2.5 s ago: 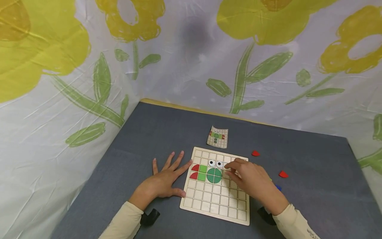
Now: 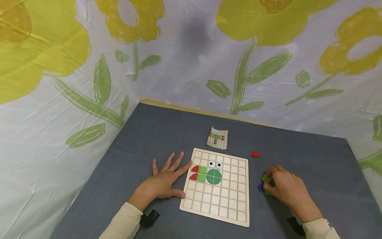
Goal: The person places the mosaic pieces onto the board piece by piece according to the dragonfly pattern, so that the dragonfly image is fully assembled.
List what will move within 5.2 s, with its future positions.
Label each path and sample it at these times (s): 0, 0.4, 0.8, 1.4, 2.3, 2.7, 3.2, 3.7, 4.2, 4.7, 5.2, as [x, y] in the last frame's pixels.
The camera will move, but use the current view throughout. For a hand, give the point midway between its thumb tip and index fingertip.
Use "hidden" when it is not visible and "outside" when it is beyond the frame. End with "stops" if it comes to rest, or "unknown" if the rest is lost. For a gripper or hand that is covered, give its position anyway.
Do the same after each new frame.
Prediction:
light green square tile: [266, 179] [254, 175] [237, 174] [228, 175] stops
right hand: [259, 180] [248, 175] [233, 174] [223, 174] [221, 175] [221, 175] [236, 161] [248, 157] [249, 159] [245, 153] [244, 158]

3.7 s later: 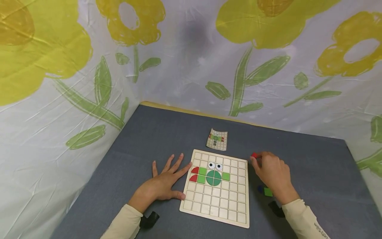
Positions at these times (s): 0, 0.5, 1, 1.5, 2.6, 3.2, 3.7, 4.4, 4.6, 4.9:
red quarter-circle tile: [255, 155] [255, 156] [251, 153] [252, 158] [234, 177] stops
right hand: [248, 159] [249, 160] [245, 154] [243, 160] [228, 177] [227, 177] [227, 179] [238, 175] [247, 173] [255, 175]

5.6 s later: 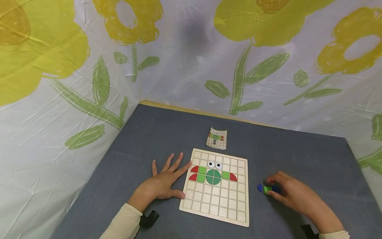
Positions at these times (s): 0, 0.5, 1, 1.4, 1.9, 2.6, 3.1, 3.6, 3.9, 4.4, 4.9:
light green square tile: [267, 190] [268, 189] [267, 189] [257, 185] [239, 180] [226, 183] stops
right hand: [259, 187] [258, 189] [258, 189] [249, 184] [233, 180] [219, 184] [218, 184] [218, 185] [218, 185] [230, 177] [262, 170]

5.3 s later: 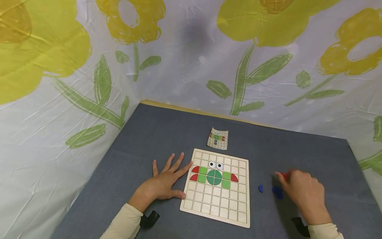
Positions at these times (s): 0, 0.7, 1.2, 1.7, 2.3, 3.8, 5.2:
red quarter-circle tile: [284, 175] [284, 175] [281, 172] [276, 171] [245, 184] [234, 185] [234, 186]
right hand: [276, 179] [277, 180] [272, 173] [265, 172] [238, 182] [228, 187] [261, 179]

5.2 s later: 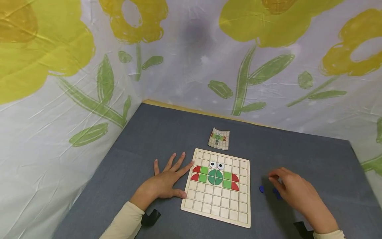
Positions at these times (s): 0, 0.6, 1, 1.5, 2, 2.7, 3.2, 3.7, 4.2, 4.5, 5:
blue semicircle tile: [261, 189] [261, 189] [262, 188] [262, 189] [260, 187] [223, 188] [212, 190] stops
right hand: [262, 179] [254, 190] [254, 189] [255, 189] [252, 186] [217, 188] [206, 189] [205, 189] [205, 189] [206, 190] [230, 182]

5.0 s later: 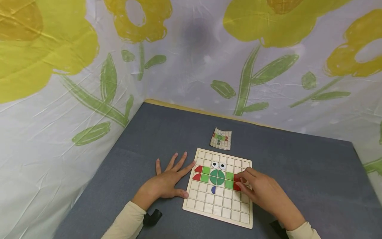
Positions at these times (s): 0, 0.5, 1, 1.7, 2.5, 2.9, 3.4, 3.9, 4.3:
blue semicircle tile: hidden hidden hidden [283, 196] [280, 195] [280, 194] [250, 192] [225, 193] [222, 191]
right hand: [232, 182] [263, 179] [273, 188] [276, 195] [274, 197] [272, 195] [244, 191] [220, 191] [217, 189]

